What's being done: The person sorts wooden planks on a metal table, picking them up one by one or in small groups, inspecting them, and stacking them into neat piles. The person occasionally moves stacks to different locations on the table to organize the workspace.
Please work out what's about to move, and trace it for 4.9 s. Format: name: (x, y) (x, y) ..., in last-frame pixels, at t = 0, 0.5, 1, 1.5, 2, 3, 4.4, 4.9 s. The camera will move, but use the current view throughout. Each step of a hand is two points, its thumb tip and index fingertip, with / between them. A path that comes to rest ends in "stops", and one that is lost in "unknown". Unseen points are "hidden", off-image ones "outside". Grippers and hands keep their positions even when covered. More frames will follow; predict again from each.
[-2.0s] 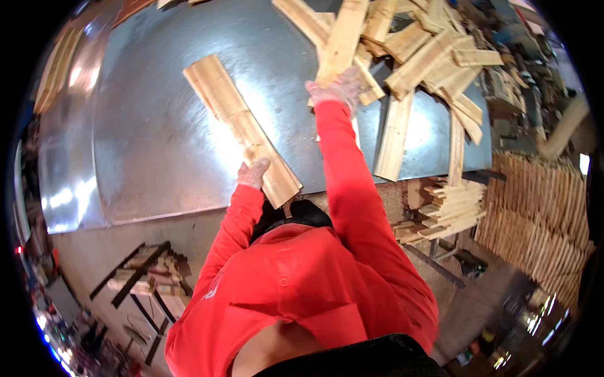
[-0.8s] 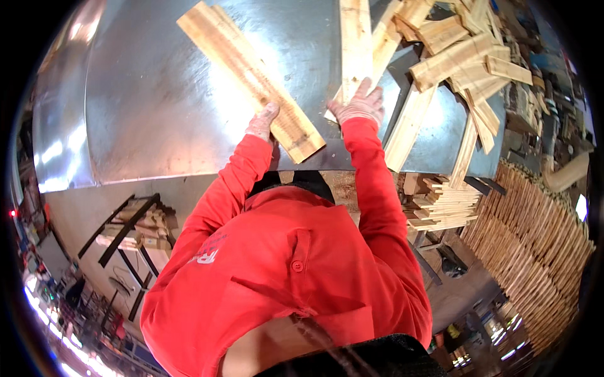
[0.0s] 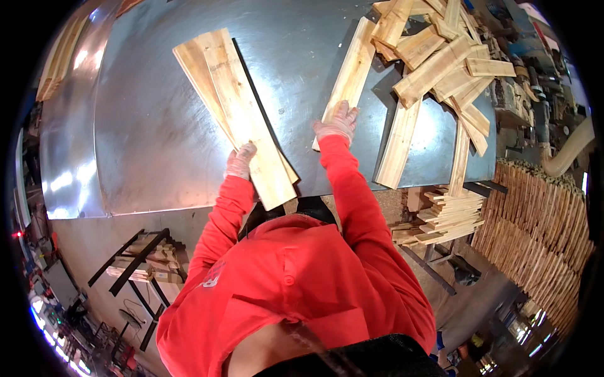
bundle of wooden planks: (234, 113) (209, 115) (203, 102) (199, 110) (168, 104) (130, 150) stops
knotty pale wooden plank: (347, 80) (259, 112) (210, 95) (204, 103) hidden hidden hidden hidden
stack of wooden planks: hidden hidden hidden hidden hidden (423, 90) (318, 50) (292, 69)
pair of wooden planks: hidden hidden hidden hidden hidden hidden (415, 48) (388, 79)
left hand: (249, 145)/(249, 144) (222, 151)/(190, 148) (223, 154)/(194, 140) (204, 146)/(202, 143) (180, 156)/(149, 139) (407, 121)/(398, 111) (321, 119)/(313, 112) (303, 121)/(297, 112)
right hand: (315, 119)/(346, 106) (256, 164)/(262, 144) (238, 169)/(231, 161) (222, 162)/(230, 127) (258, 156)/(259, 134) (395, 171)/(379, 159) (400, 41)/(433, 53) (413, 119)/(379, 105)

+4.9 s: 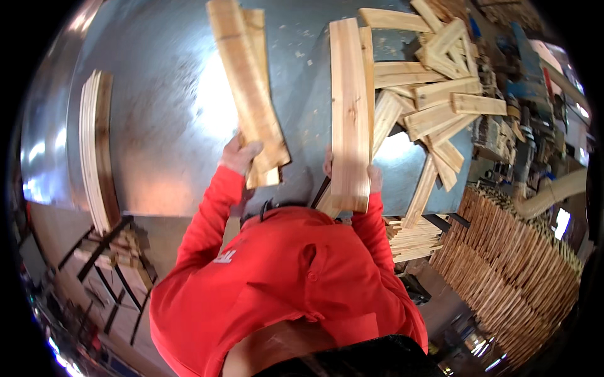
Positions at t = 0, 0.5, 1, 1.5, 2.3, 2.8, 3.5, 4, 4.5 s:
stack of wooden planks: (249, 92) (253, 115) (245, 114) (227, 76) (113, 156) stops
pair of wooden planks: (351, 115) (272, 120) hidden hidden hidden hidden hidden hidden hidden
long wooden plank: (382, 123) (382, 123) (382, 123) (382, 123) (388, 159) (326, 111) hidden hidden hidden
bunch of wooden planks: hidden hidden hidden hidden hidden hidden (340, 80) (330, 87) (351, 85)
light wooden plank: hidden hidden hidden hidden hidden hidden (450, 87) (435, 89) (374, 82)
tan wooden plank: hidden hidden hidden hidden hidden hidden hidden (482, 87) (455, 63)
left hand: (256, 145)/(254, 132) (255, 156)/(234, 142) (236, 150)/(242, 137) (246, 136)/(209, 123) (201, 159)/(196, 151) (295, 163)/(288, 151) (345, 135)/(318, 110) (327, 137)/(317, 130) (359, 135)/(355, 130)
right hand: (367, 166)/(337, 140) (258, 173)/(263, 154) (267, 175)/(265, 155) (271, 184)/(277, 154) (344, 171)/(356, 149) (372, 90)/(372, 53) (379, 20)/(380, 26) (406, 86)/(417, 84) (424, 71)/(433, 45)

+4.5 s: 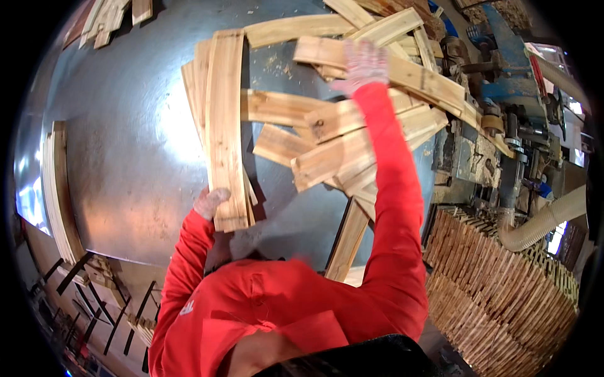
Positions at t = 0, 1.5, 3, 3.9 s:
bunch of wooden planks: (223, 130) (238, 157) (152, 180) (116, 180)
tan wooden plank: (377, 68) (235, 159) hidden hidden
left hand: (225, 191)/(237, 180) (237, 177)/(245, 173) (168, 223)/(135, 202) (120, 214)/(129, 209)
right hand: (336, 89)/(349, 49) (233, 115)/(245, 90) (154, 180)/(174, 161) (139, 219)/(145, 182)

